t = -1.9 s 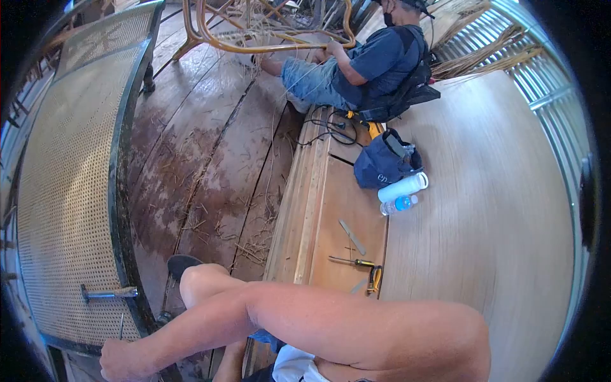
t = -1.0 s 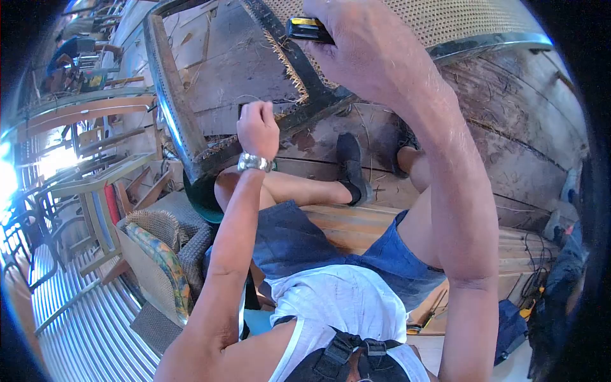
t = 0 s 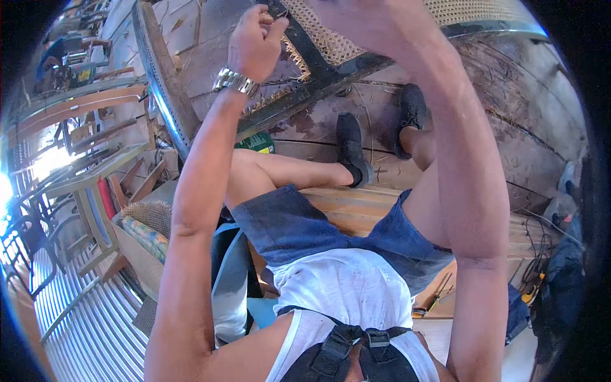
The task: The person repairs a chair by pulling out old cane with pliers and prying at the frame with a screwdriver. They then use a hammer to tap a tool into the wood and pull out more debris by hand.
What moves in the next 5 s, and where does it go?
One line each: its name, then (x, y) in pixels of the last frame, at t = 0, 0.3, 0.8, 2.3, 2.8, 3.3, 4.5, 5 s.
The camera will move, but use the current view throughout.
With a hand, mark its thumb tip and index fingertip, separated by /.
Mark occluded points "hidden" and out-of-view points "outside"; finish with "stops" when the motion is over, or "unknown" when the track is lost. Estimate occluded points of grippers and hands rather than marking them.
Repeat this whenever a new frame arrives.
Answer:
black and yellow screwdriver: hidden hidden hidden (365, 29) (358, 30) (342, 20) outside outside
left hand: (287, 30)/(276, 31) (288, 96)/(284, 87) (286, 83)/(275, 81) (282, 99)/(279, 90) (286, 98)/(279, 94) (301, 100)/(289, 88) (280, 93)/(278, 90) (283, 92)/(281, 91)
right hand: outside outside outside (304, 42)/(315, 31) (297, 46)/(303, 36) (276, 36)/(284, 27) outside outside

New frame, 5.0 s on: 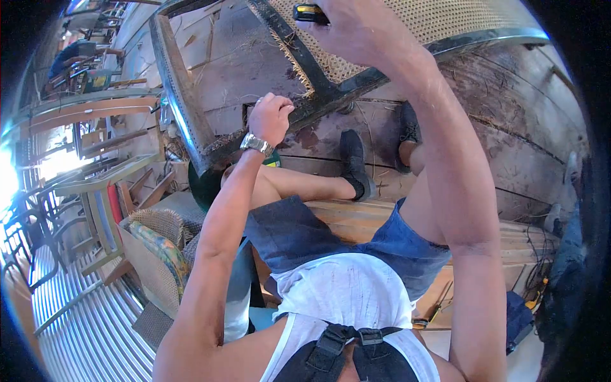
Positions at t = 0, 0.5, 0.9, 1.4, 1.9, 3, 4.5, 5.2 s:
black and yellow screwdriver: (312, 13) (317, 11) (321, 9) (326, 4) (315, 12) (328, 21) (310, 22) (303, 24)
left hand: (290, 107)/(288, 106) (260, 77)/(265, 81) (292, 124)/(284, 109) (289, 111)/(283, 105) (277, 134)/(272, 122) (268, 145)/(258, 129) (267, 157)/(261, 152) (265, 167)/(255, 162)

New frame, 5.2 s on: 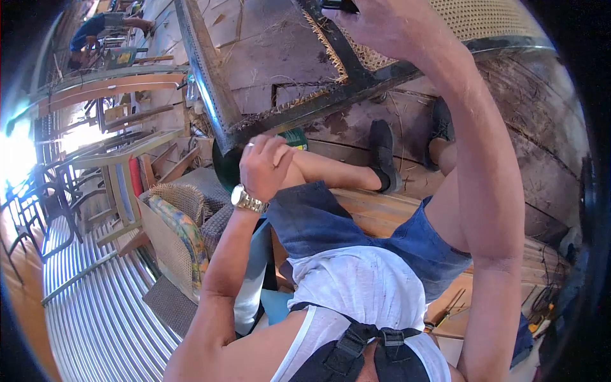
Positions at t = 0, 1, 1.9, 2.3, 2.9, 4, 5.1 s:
black and yellow screwdriver: (340, 5) (338, 14) hidden hidden (289, 53) (299, 131) (305, 36)
left hand: (291, 151)/(282, 145) (260, 137)/(254, 115) (208, 57)/(200, 69) (208, 57)/(205, 68) (210, 55)/(195, 70) stops
right hand: (341, 8)/(348, 4) (331, 18)/(341, 9) (321, 166)/(341, 145) (319, 14)/(320, 42) (266, 41)/(265, 69) (272, 113)/(267, 125) (298, 9)/(283, 29)

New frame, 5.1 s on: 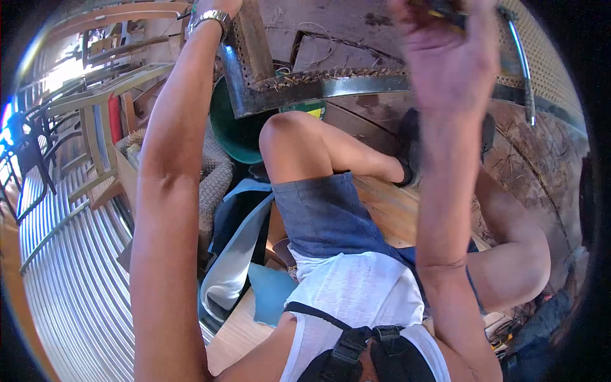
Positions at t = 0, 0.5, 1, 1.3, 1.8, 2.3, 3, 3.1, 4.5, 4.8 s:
black and yellow screwdriver: (441, 11) (306, 93) (506, 200) hidden (448, 315) (424, 304) (423, 308) (423, 308) hidden hidden
yellow and black pliers: hidden hidden hidden hidden (410, 343) (410, 343) (399, 336) (399, 336) (285, 193) (241, 164)
right hand: outside (304, 99)/(284, 76) unknown

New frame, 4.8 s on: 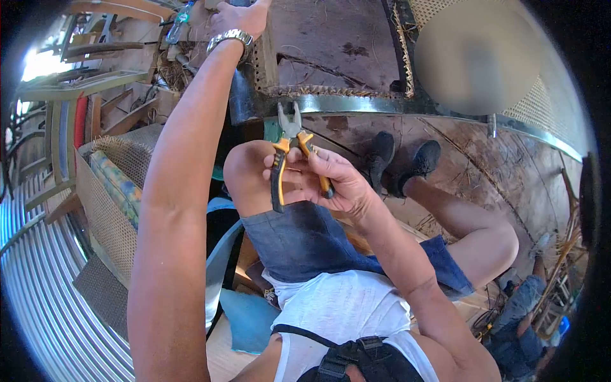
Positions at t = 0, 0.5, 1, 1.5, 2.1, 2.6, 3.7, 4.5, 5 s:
yellow and black pliers: (295, 151) (293, 143) (289, 141) (292, 134) (285, 143) (293, 144) (300, 130) (302, 133) (291, 146)
right hand: (317, 153)/(290, 155) (312, 140)/(288, 146) (315, 143)/(289, 147) (312, 135)/(286, 138) (279, 162)/(287, 151) (312, 137)/(277, 149) (298, 135)/(296, 153) (311, 127)/(281, 151) (291, 156)/(287, 154)

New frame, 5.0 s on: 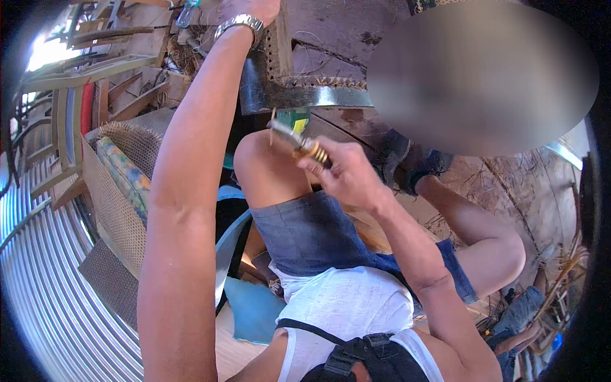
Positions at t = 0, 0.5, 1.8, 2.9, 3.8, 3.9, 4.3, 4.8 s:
yellow and black pliers: (305, 146) (308, 134) (291, 134) (308, 148) (299, 131) (300, 131) (348, 128) (426, 141)
right hand: (304, 153)/(299, 149) (321, 120)/(283, 150) (297, 128)/(283, 156) (297, 161)/(302, 152) (299, 122)/(280, 153) (297, 124)/(283, 155) (351, 93)/(344, 101) (421, 158)/(415, 153)

